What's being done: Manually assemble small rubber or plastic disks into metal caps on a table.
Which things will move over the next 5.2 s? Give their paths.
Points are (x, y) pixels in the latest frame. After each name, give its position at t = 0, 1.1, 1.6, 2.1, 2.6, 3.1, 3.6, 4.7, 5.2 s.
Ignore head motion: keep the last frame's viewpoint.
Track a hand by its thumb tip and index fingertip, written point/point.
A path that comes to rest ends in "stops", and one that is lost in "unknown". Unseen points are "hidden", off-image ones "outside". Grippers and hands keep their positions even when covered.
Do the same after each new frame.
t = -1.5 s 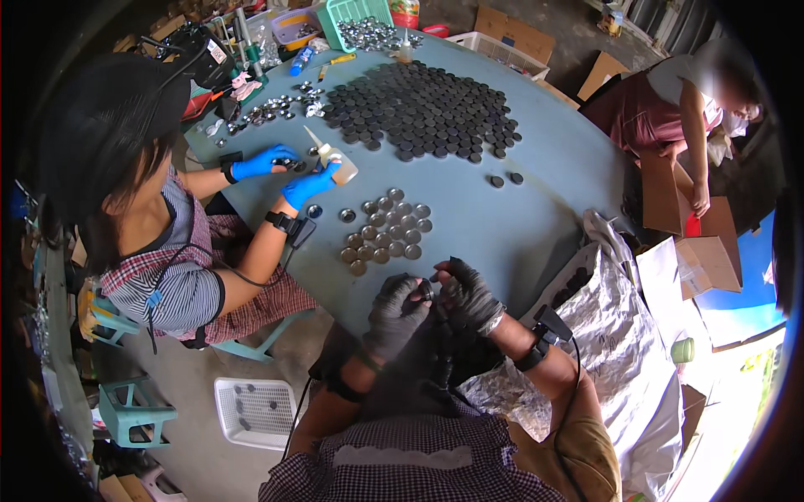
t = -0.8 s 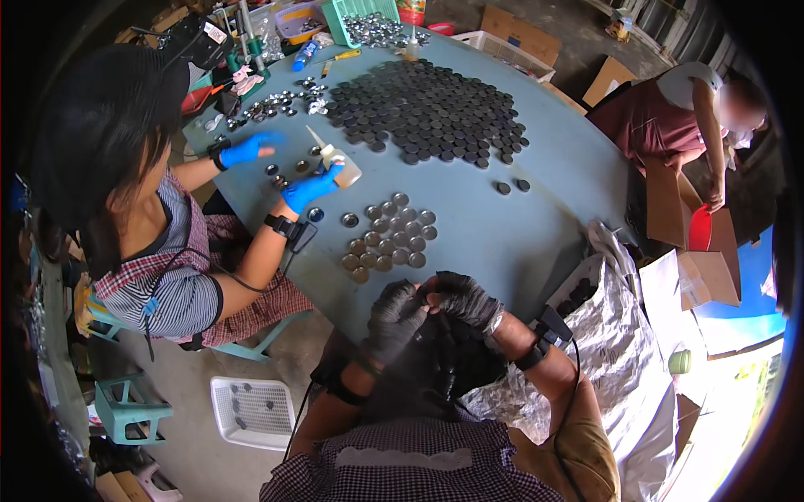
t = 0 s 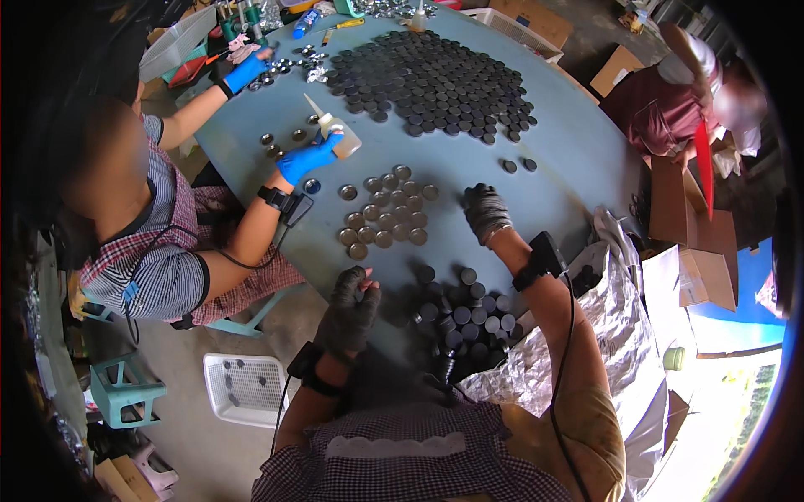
black disk: hidden hidden hidden (409, 294) (431, 261) (454, 225) (477, 190) stops
left hand: (371, 290)/(366, 274) (420, 314)/(415, 299) (415, 313)/(407, 291) (411, 309)/(403, 285) (405, 295)/(396, 270) (363, 294)/(353, 276) (401, 326)/(399, 303) (403, 340)/(397, 311) (398, 325)/(384, 298)
right hand: (460, 214)/(460, 202) (425, 305)/(420, 291) (417, 304)/(413, 297) (424, 292)/(419, 274) (415, 272)/(415, 265) (432, 202)/(433, 197) (457, 223)/(462, 199) (417, 317)/(404, 312) (422, 311)/(414, 290)

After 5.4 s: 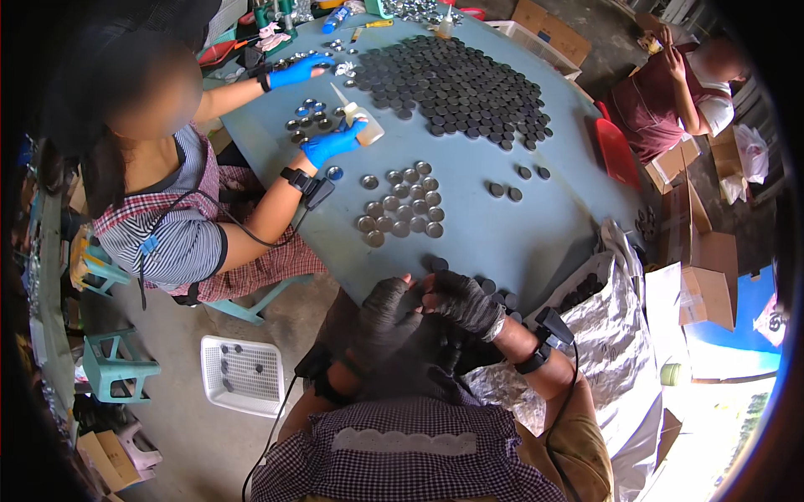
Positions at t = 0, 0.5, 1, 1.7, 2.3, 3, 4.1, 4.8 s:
black disk: (425, 268) (439, 217) (498, 209) (511, 203) stops
black disk: hidden hidden hidden (413, 295) (412, 287) hidden (497, 204) (497, 204)
black disk: hidden hidden hidden hidden hidden hidden (427, 276) (423, 224)
left hand: (414, 307)/(406, 276) (407, 301)/(396, 272) (418, 310)/(415, 292) (415, 305)/(414, 280) (415, 298)/(407, 278) (407, 285)/(402, 263) (430, 289)/(426, 267) (401, 274)/(395, 252)
right hand: (429, 296)/(423, 285) (438, 240)/(441, 227) (486, 229)/(490, 209) (452, 270)/(453, 251) (436, 281)/(428, 264) (437, 223)/(441, 213) (447, 274)/(440, 253) (419, 231)/(424, 220)

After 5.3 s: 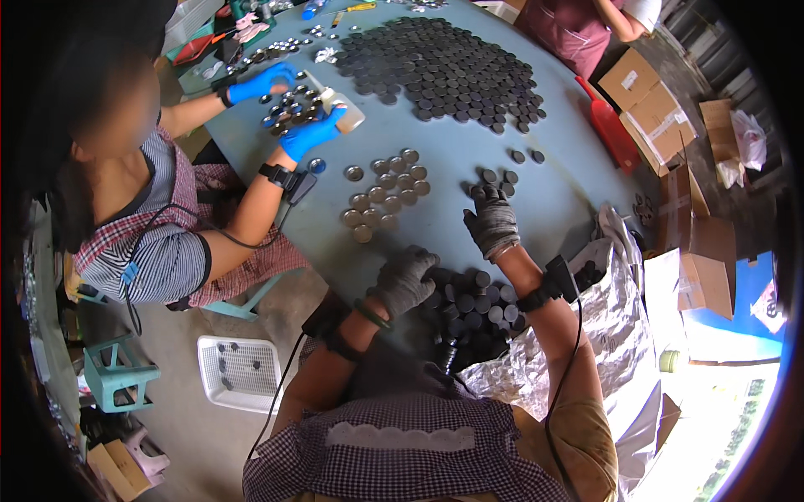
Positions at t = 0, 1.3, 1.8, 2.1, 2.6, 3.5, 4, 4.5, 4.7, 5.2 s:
black disk: hidden hidden (423, 193) (461, 190) stops
left hand: (431, 277)/(434, 257) (418, 260)/(409, 236) (397, 279)/(398, 260) (415, 301)/(429, 277) (420, 285)/(414, 262) (412, 273)/(402, 256) (409, 275)/(404, 254) (418, 268)/(415, 243) (417, 269)/(414, 251) (415, 275)/(408, 254)
right hand: (466, 214)/(470, 191) (422, 237)/(423, 229) (428, 201)/(431, 190) (462, 207)/(466, 187) (435, 256)/(427, 233) (418, 267)/(411, 257) (421, 260)/(412, 247) (448, 243)/(447, 240) (447, 244)/(443, 240) (436, 256)/(428, 242)

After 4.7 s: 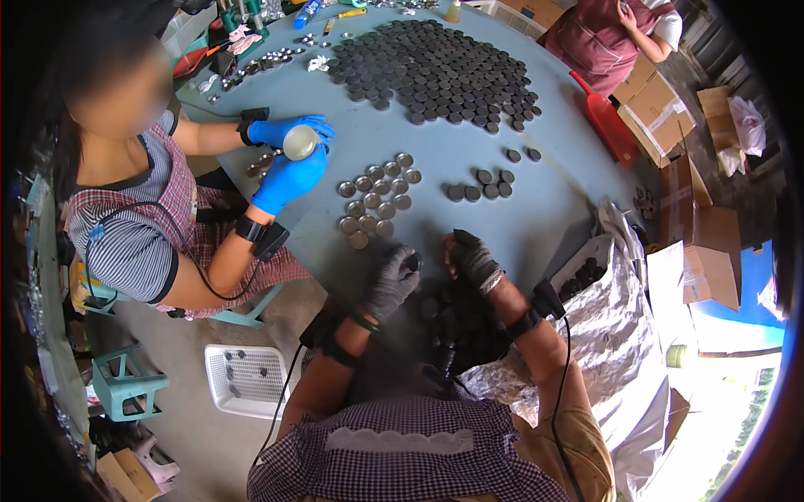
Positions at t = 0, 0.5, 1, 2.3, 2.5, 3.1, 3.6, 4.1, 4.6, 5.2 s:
black disk: (412, 262) (410, 267) hidden (466, 206) stops
black disk: hidden hidden hidden (419, 288) (412, 286) (392, 230) (447, 210) (439, 209) stops
left hand: (417, 272)/(413, 254) (415, 278)/(406, 257) (414, 273)/(402, 251) (422, 301)/(415, 279) (415, 296)/(409, 274) (386, 278)/(370, 258) (423, 297)/(421, 278) (446, 291)/(450, 275) (409, 289)/(404, 276) (410, 287)/(401, 268)
right hand: (446, 246)/(443, 242) (435, 258)/(427, 245) (413, 261)/(410, 250) (441, 270)/(433, 247) (435, 279)/(425, 255) (395, 245)/(394, 227) (445, 226)/(446, 216) (461, 250)/(465, 226) (428, 259)/(425, 247) (423, 263)/(416, 241)

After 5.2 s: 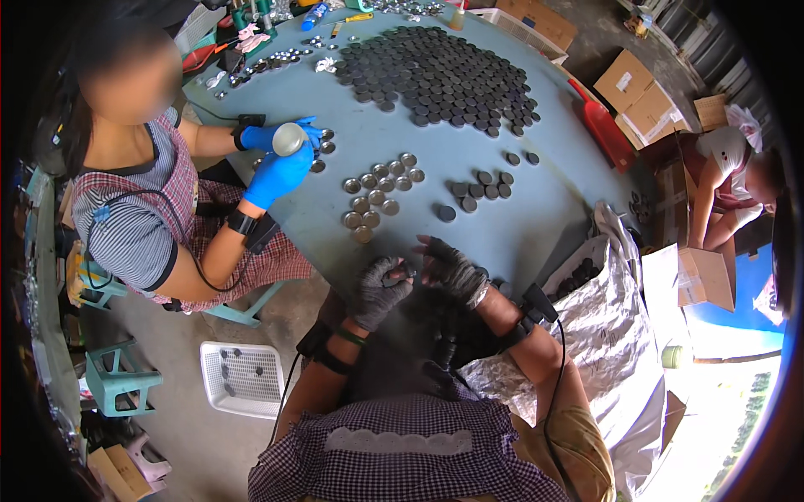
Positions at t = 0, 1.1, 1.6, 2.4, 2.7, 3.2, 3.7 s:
black disk: (407, 270) hidden (463, 222) (471, 222) stops
black disk: hidden hidden hidden hidden (374, 235) (417, 225) (457, 215)
left hand: (410, 283)/(401, 264) (404, 283)/(406, 261) (433, 299)/(443, 279) (415, 274)/(408, 253) (368, 274)/(354, 254) (396, 307)/(396, 282) (420, 306)/(416, 285)
right hand: (424, 259)/(416, 237) (405, 216)/(408, 213) (454, 241)/(459, 219) (420, 258)/(412, 249) (375, 246)/(380, 231) (409, 238)/(408, 234) (435, 264)/(429, 247)

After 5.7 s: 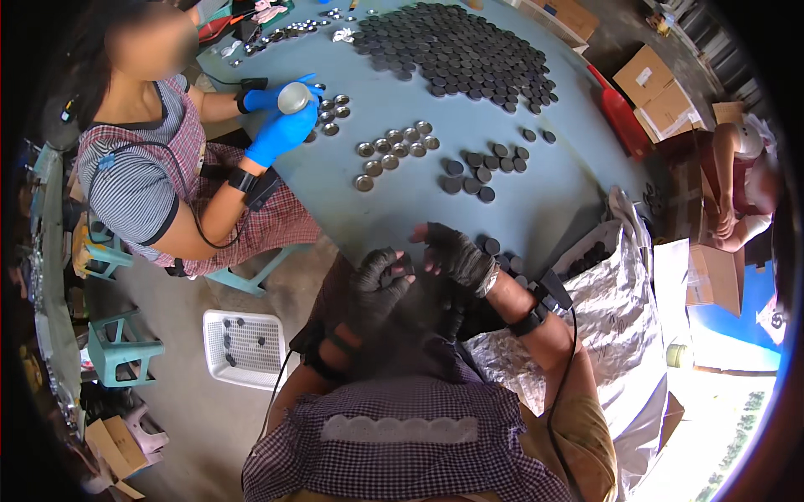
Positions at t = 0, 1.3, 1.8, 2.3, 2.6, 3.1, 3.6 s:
black disk: (404, 264) hidden (439, 175) stops
black disk: hidden hidden (427, 282) (420, 263) (429, 262) (417, 257) hidden
left hand: (412, 283)/(404, 260) (400, 255)/(394, 234) (431, 297)/(431, 272) (422, 278)/(418, 250) (426, 275)/(424, 251) (422, 272)/(416, 246) (430, 257)/(424, 231)
right hand: (425, 253)/(414, 226) (433, 193)/(430, 183) (462, 221)/(467, 197) (434, 256)/(424, 252) (430, 258)/(427, 254) (440, 248)/(431, 234) (435, 249)/(430, 235)

